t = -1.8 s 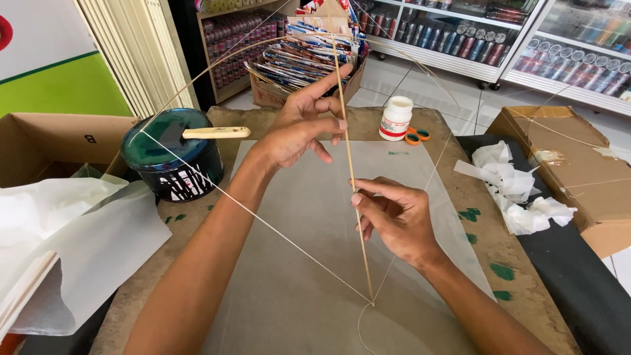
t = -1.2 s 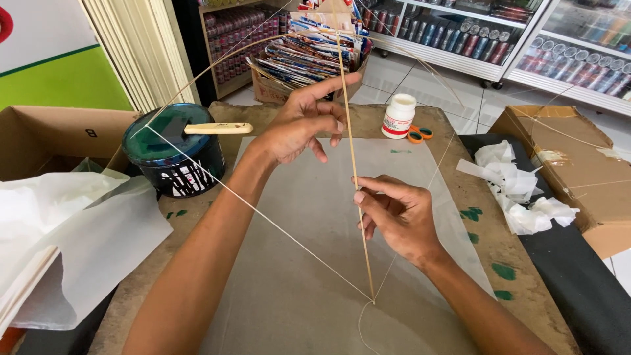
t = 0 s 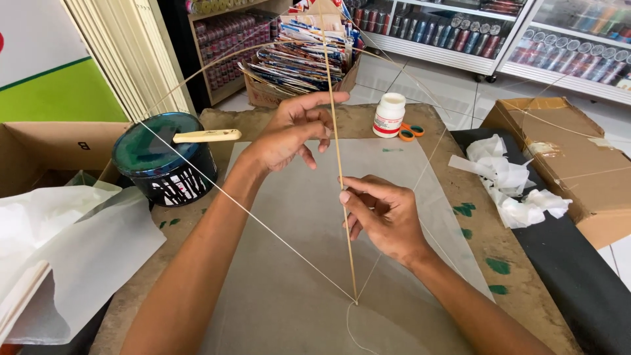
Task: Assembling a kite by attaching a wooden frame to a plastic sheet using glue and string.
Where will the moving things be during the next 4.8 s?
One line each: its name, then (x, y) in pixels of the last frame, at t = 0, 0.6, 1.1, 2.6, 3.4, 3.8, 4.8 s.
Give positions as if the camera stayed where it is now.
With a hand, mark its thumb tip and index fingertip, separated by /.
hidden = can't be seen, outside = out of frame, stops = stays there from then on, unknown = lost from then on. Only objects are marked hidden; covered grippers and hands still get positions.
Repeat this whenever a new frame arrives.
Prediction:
bamboo kite frame with string: (338, 158) (337, 160) (337, 154) (327, 125) (326, 128) stops
left hand: (326, 135)/(345, 94) (326, 130)/(345, 94) (338, 132)/(343, 88) (326, 110)/(329, 79) (326, 116)/(332, 84) (329, 119)/(336, 89) (329, 114)/(339, 91)
right hand: (343, 196)/(338, 180) (341, 198)/(337, 180) (341, 195)/(337, 177) (334, 217)/(332, 183) (327, 221)/(329, 189) (332, 215)/(335, 184) (332, 215)/(335, 187)

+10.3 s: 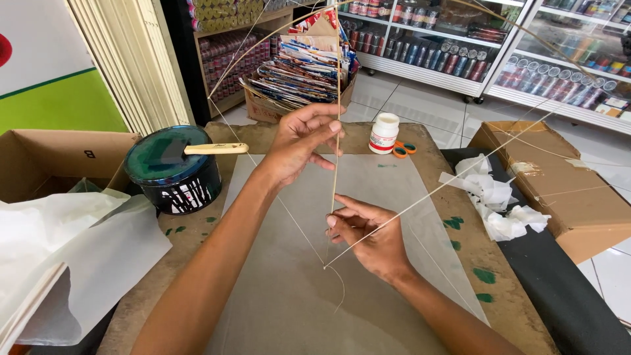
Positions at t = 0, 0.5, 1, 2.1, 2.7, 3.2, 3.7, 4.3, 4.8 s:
bamboo kite frame with string: (338, 136) (341, 138) (343, 138) (342, 138) (347, 137) (349, 137) (346, 138) (355, 139) (353, 137)
left hand: (339, 125)/(343, 108) (345, 126)/(345, 111) (346, 126)/(347, 112) (346, 126)/(347, 112) (348, 128)/(349, 111) (351, 135)/(353, 115) (350, 137)/(349, 116) (350, 142)/(355, 122) (350, 152)/(355, 128)
right hand: (329, 220)/(333, 196) (329, 220)/(333, 195) (329, 220)/(333, 194) (329, 220)/(334, 195) (333, 215)/(338, 191) (335, 214)/(340, 190) (334, 216)/(338, 192) (341, 209)/(345, 188) (342, 207)/(345, 185)

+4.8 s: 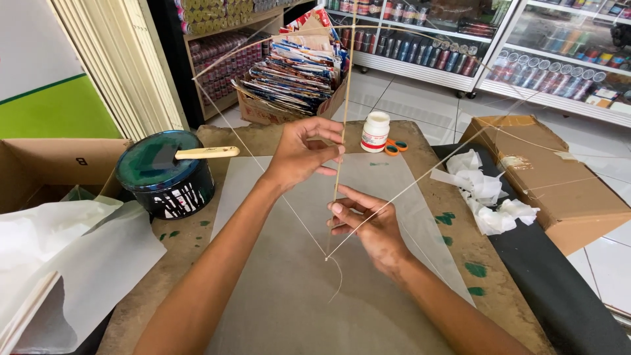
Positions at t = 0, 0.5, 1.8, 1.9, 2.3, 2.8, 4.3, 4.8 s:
bamboo kite frame with string: (343, 138) (339, 133) (345, 139) (344, 139) (353, 139) (365, 135) (339, 163) (339, 168)
left hand: (340, 153)/(344, 129) (337, 152)/(339, 126) (340, 156)/(347, 134) (339, 154)/(347, 133) (339, 141)/(348, 123) (291, 116)/(265, 104) (339, 143)/(337, 133) (341, 154)/(341, 146)
right hand: (334, 207)/(336, 185) (401, 176)/(399, 165) (335, 206)/(340, 185) (335, 206)/(340, 185) (343, 201)/(347, 181) (350, 197)/(357, 177) (340, 236)/(351, 213) (339, 207)/(337, 187)

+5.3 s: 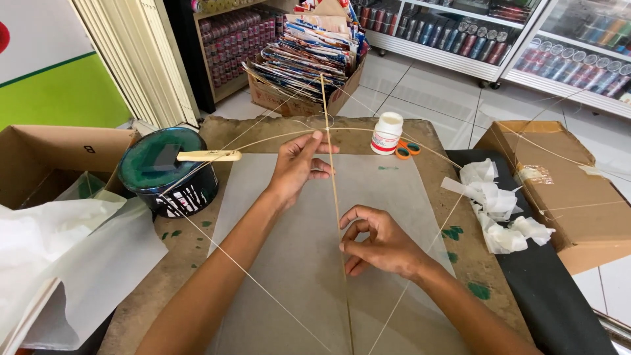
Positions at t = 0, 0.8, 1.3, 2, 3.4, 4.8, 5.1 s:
bamboo kite frame with string: (335, 195) (333, 206) (336, 210) (349, 209) (330, 219) stops
left hand: (318, 132)/(332, 136) (318, 138)/(332, 140) (321, 140)/(331, 143) (330, 141)/(341, 142) (317, 152)/(324, 155) stops
right hand: (345, 250)/(333, 233) (336, 261)/(330, 242) (338, 258)/(334, 239) (354, 264)/(350, 247) (333, 278)/(327, 238) (330, 268)/(328, 238) (341, 234)/(344, 226)

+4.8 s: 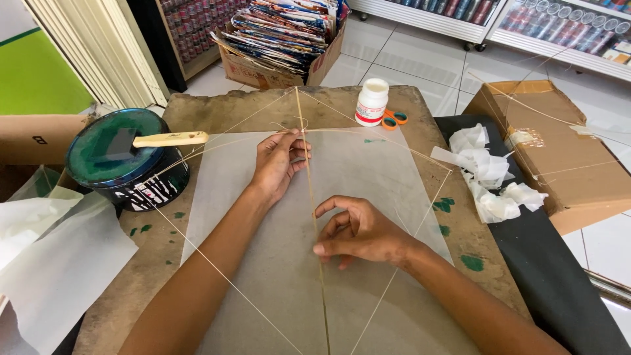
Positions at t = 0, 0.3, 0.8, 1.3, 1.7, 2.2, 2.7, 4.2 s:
right hand: (315, 256)/(312, 222) (326, 217)/(329, 208) (328, 208)/(329, 210) (332, 208)/(328, 197) (332, 202)/(328, 199) (346, 180)/(344, 193) (357, 167)/(356, 190) (380, 111)/(379, 107)

